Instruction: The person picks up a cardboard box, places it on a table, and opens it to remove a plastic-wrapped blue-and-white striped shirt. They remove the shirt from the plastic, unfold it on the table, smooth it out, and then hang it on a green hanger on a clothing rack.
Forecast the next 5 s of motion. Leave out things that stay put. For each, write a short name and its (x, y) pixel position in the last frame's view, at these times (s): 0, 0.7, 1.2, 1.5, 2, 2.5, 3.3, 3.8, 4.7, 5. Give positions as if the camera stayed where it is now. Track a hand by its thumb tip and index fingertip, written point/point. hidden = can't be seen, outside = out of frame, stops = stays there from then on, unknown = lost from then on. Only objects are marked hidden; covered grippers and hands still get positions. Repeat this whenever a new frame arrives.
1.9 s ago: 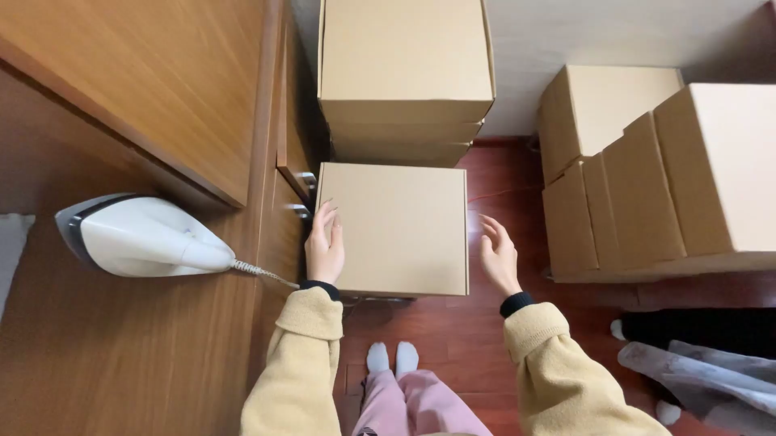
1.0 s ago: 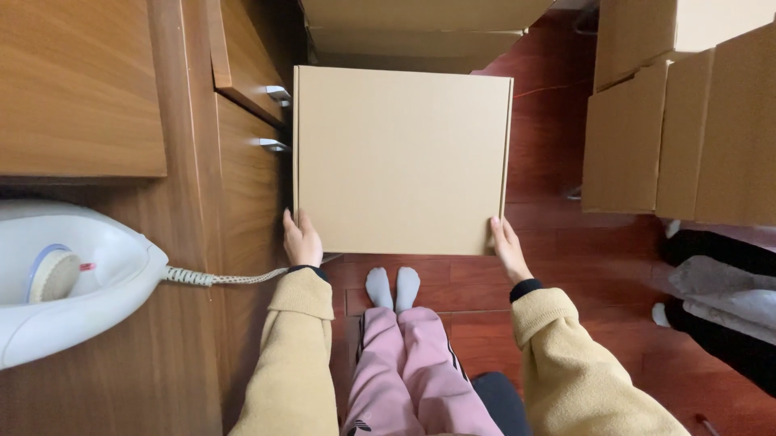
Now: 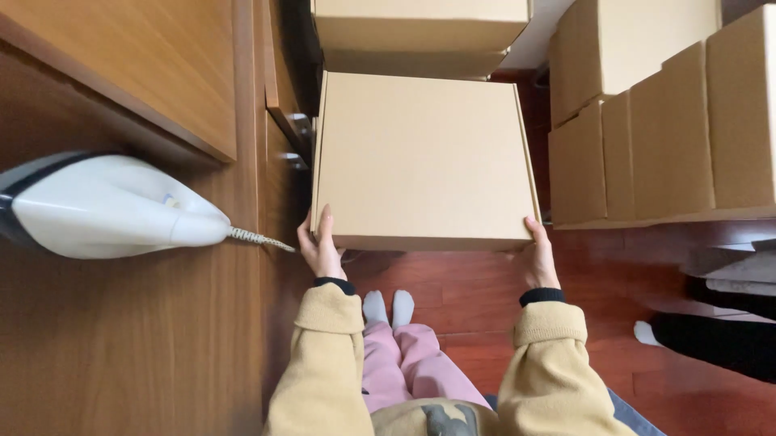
flat brown cardboard box: (424, 161) (542, 127) (637, 331) (636, 340) outside outside outside outside outside outside
left hand: (331, 208)/(314, 212) (285, 341)/(256, 307) outside outside outside outside outside outside unknown
right hand: (530, 211)/(517, 215) outside/(700, 180) outside/(763, 183) outside/(748, 195) (553, 431)/(478, 377) outside outside outside outside outside

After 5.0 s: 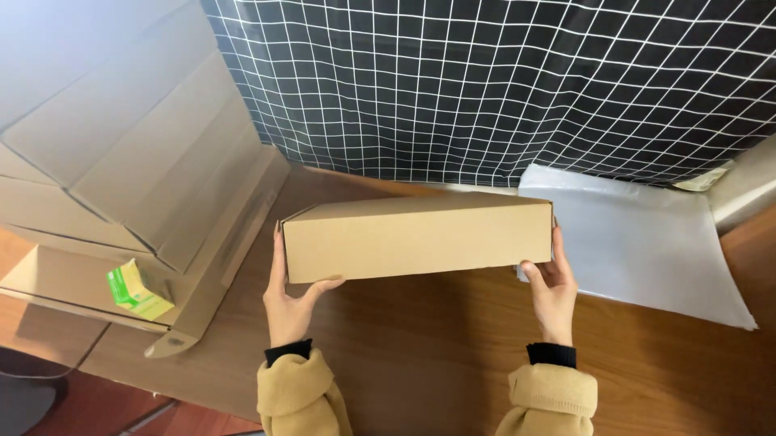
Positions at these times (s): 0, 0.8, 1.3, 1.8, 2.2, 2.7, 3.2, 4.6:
flat brown cardboard box: (416, 236) (420, 256) (418, 284) (413, 292) (410, 294) (415, 297) (416, 217) (407, 239)
left hand: (342, 279)/(273, 228) (327, 284)/(292, 243) (317, 300)/(301, 311) (314, 312)/(297, 317) (306, 319)/(294, 312) (279, 290)/(272, 249) (297, 187)/(276, 142) (342, 221)/(321, 205)
right hand: (525, 265)/(560, 231) (564, 281)/(566, 238) (568, 320)/(528, 296) (541, 321)/(540, 329) (538, 319)/(545, 333) (603, 312)/(585, 258) (549, 204)/(578, 160) (473, 236)/(477, 218)

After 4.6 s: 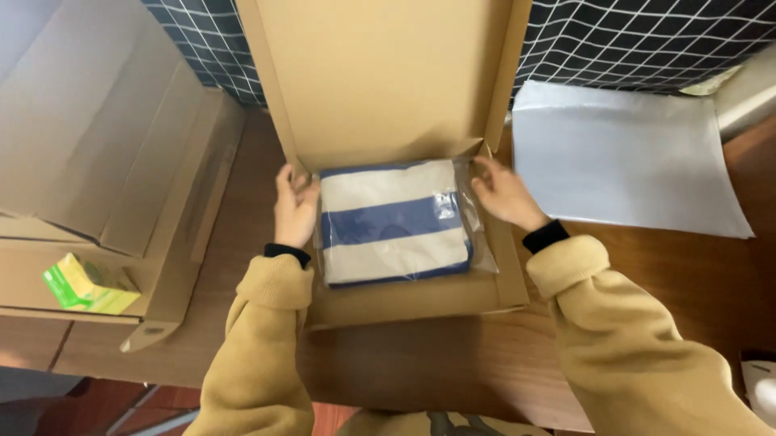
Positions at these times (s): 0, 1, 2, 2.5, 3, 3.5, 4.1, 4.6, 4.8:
plastic-wrapped blue-and-white striped shirt: (394, 223) (393, 228) (400, 237) (416, 207) (588, 258) (628, 310) (633, 308) (644, 309) (644, 309)
left hand: (316, 182)/(287, 165) (321, 212)/(314, 209) (331, 222)/(323, 219) (329, 172)/(320, 182) (513, 199)/(499, 207) (566, 264)/(553, 262) (574, 273)/(559, 267) (437, 190)/(437, 155) (340, 166)/(317, 136)
right hand: (470, 181)/(473, 159) (447, 176)/(469, 157) (451, 200)/(466, 171) (502, 167)/(534, 122) (704, 241)/(757, 204) (723, 300)/outside (726, 289)/(766, 269) (604, 194)/(626, 161) (538, 161)/(556, 125)

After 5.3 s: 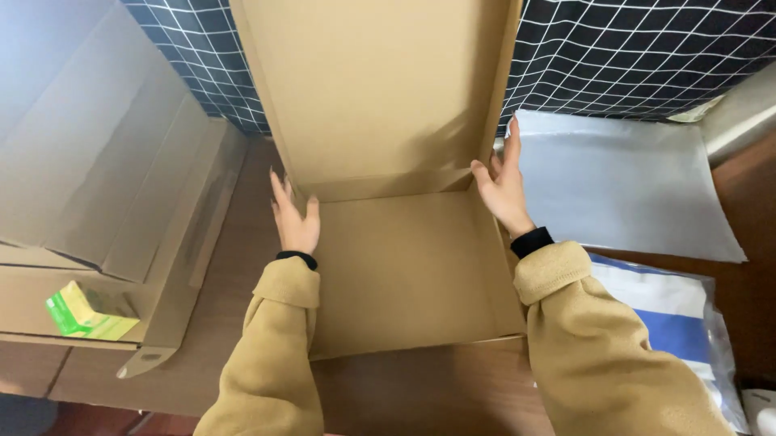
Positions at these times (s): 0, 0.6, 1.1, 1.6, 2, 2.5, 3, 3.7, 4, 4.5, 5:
flat brown cardboard box: (394, 212) (404, 247) (439, 346) (413, 319) (404, 292) (408, 296) (444, 305) (449, 233) (436, 216) (432, 232) (435, 238)
left hand: (316, 196)/(271, 171) (276, 246)/(217, 219) (276, 377)/(227, 336) (294, 388)/(295, 378) (304, 377)/(305, 365) (302, 381)/(299, 361) (303, 356)/(272, 319) (264, 254)/(253, 210) (265, 226)/(255, 189) (223, 238)/(239, 172) (283, 249)/(273, 251)
right hand: (474, 161)/(516, 114) (578, 197)/(592, 155) (698, 366)/(632, 257) (579, 388)/(546, 346) (537, 361)/(519, 349) (561, 350)/(532, 335) (652, 292)/(625, 250) (684, 177)/(693, 114) (656, 164)/(671, 104) (652, 182)/(632, 150) (640, 212)/(636, 205)

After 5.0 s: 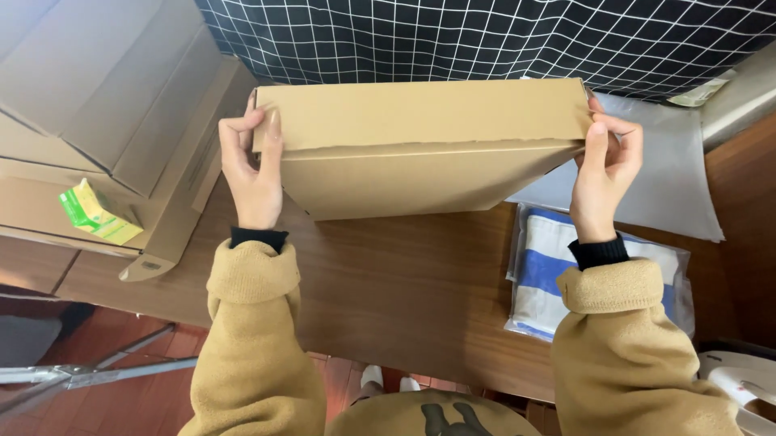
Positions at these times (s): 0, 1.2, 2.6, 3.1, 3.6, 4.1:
flat brown cardboard box: (415, 145) (417, 167) (539, 239) outside outside outside
left hand: (273, 123)/(264, 126) (299, 189)/(302, 193) (341, 320)/(346, 291) outside outside outside
right hand: (600, 126)/(599, 124) (567, 173)/(536, 166) outside outside outside outside

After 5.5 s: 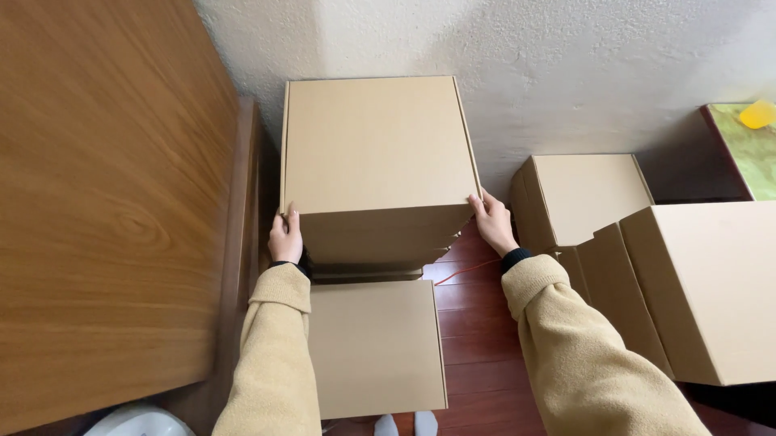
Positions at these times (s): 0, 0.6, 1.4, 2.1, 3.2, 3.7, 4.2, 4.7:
flat brown cardboard box: (377, 148) (363, 139) (363, 139) (363, 139) (363, 139) hidden hidden hidden
left hand: (296, 208)/(283, 210) (308, 218)/(302, 198) outside outside outside outside outside outside
right hand: (469, 191)/(475, 182) (478, 195)/(468, 179) (377, 358)/(357, 370) outside outside outside outside outside

